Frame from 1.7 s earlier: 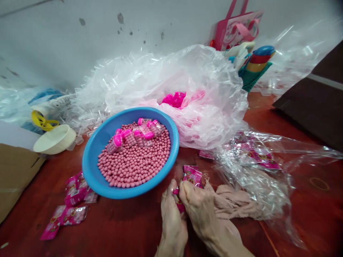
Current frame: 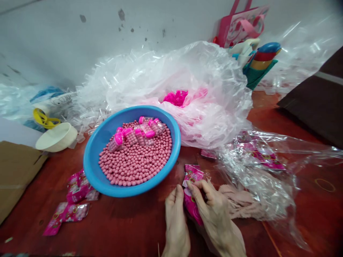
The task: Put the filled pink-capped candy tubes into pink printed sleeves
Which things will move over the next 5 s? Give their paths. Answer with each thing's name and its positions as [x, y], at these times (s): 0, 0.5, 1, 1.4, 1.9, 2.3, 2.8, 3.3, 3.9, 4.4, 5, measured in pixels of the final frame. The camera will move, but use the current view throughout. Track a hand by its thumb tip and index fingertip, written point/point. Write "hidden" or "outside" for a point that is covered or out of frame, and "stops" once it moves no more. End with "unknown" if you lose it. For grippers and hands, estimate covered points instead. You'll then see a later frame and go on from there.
pink printed sleeve: hidden hidden hidden hidden hidden hidden [161, 207] [148, 202] [164, 207] [163, 219] [153, 224]
small bunch of pink printed sleeves: [192, 205] [182, 200] [177, 204] [180, 206] [177, 203] [187, 212] [166, 203] stops
right hand: [194, 183]/[191, 191] [185, 197]/[179, 205] [171, 194]/[171, 196] [178, 183]/[178, 198] [181, 212]/[180, 212] [194, 207]/[192, 209] [185, 209]/[175, 195] [178, 207]/[178, 190] [171, 214]/[168, 216] [167, 224]/[162, 223] [159, 235]/[156, 235]

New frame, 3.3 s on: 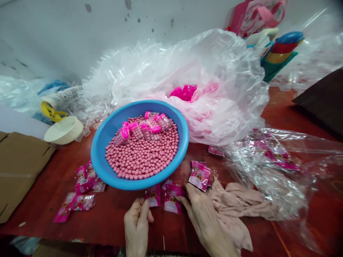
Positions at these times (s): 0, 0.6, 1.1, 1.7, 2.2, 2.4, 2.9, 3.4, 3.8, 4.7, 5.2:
pink printed sleeve: [153, 196] [170, 201] [169, 213] [159, 217] [154, 222] [149, 219] [136, 178] [125, 159] [129, 162] [137, 173] [136, 171]
left hand: [151, 198]/[151, 209] [169, 208]/[168, 218] [170, 212]/[172, 212] [161, 209]/[160, 207] [152, 218]/[151, 217] [147, 220]/[145, 224] [131, 178]/[129, 173] [120, 160]/[116, 161] [124, 166]/[114, 158] [135, 176]/[136, 175] [131, 174]/[135, 168]
right hand: [184, 202]/[183, 186] [177, 209]/[173, 211] [173, 218]/[168, 217] [165, 228]/[162, 228] [169, 221]/[169, 237] unknown

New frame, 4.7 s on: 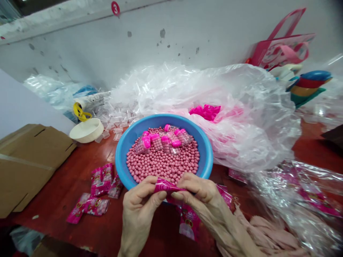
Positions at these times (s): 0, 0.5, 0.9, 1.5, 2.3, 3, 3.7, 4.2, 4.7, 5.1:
pink printed sleeve: [169, 187] [168, 186] [162, 191] [152, 181] [151, 182] [161, 196] [184, 210] [188, 207] [185, 206] [192, 208]
pink-capped candy tube: [175, 146] [175, 146] [175, 146] [173, 145] [169, 140] [182, 171] [210, 237] [211, 242] [206, 238] [210, 244]
left hand: [166, 190]/[168, 189] [165, 188]/[168, 182] [157, 182]/[156, 181] [144, 172]/[144, 171] [143, 174]/[141, 172] [156, 192]/[151, 187] [182, 202]/[185, 198] [190, 207]/[173, 186] [206, 218]/[203, 213] [215, 230]/[211, 217]
right hand: [174, 192]/[175, 203] [174, 190]/[176, 199] [179, 183]/[186, 207] [168, 144]/[167, 138] [165, 144]/[163, 137] unknown

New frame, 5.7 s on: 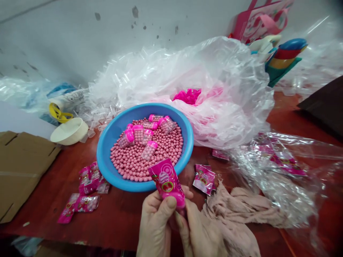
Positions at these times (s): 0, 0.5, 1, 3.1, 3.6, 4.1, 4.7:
pink printed sleeve: [167, 183] [163, 187] [172, 196] [159, 183] [182, 189] [189, 184] [187, 183]
pink-capped candy tube: [176, 211] [171, 218] [178, 221] [167, 210] [183, 222] [183, 211] [183, 209]
left hand: [176, 194]/[181, 190] [166, 206]/[177, 195] [176, 219]/[189, 208] [162, 202]/[173, 203] unknown
right hand: [183, 216]/[175, 201] [181, 219]/[168, 208] [181, 230]/[168, 200] [184, 221]/[177, 217] [184, 200]/[175, 203] [189, 197]/[182, 197] [193, 191]/[185, 197]

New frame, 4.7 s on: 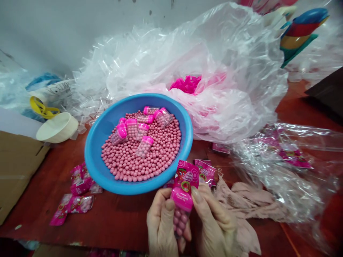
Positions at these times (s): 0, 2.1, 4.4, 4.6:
pink printed sleeve: [185, 183] [158, 189] [171, 186] [175, 187]
pink-capped candy tube: [181, 213] [184, 224] [184, 221] [187, 221]
left hand: [170, 194]/[181, 199] [167, 212]/[170, 196] [173, 201]/[172, 191] [176, 208]/[172, 198]
right hand: [192, 192]/[183, 201] [181, 230]/[179, 199] unknown

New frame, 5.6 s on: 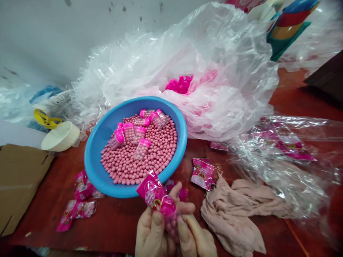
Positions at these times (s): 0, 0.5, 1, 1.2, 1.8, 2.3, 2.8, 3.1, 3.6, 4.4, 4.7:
pink printed sleeve: [160, 187] [155, 187] [161, 188] [167, 189] [168, 186] [190, 198] [189, 190] [186, 194] [192, 188] [192, 184] [193, 184]
pink-capped candy tube: [175, 216] [172, 213] [171, 224] [171, 224] [175, 223] [183, 235] [181, 228] [178, 229] [181, 220] [188, 211] [191, 211]

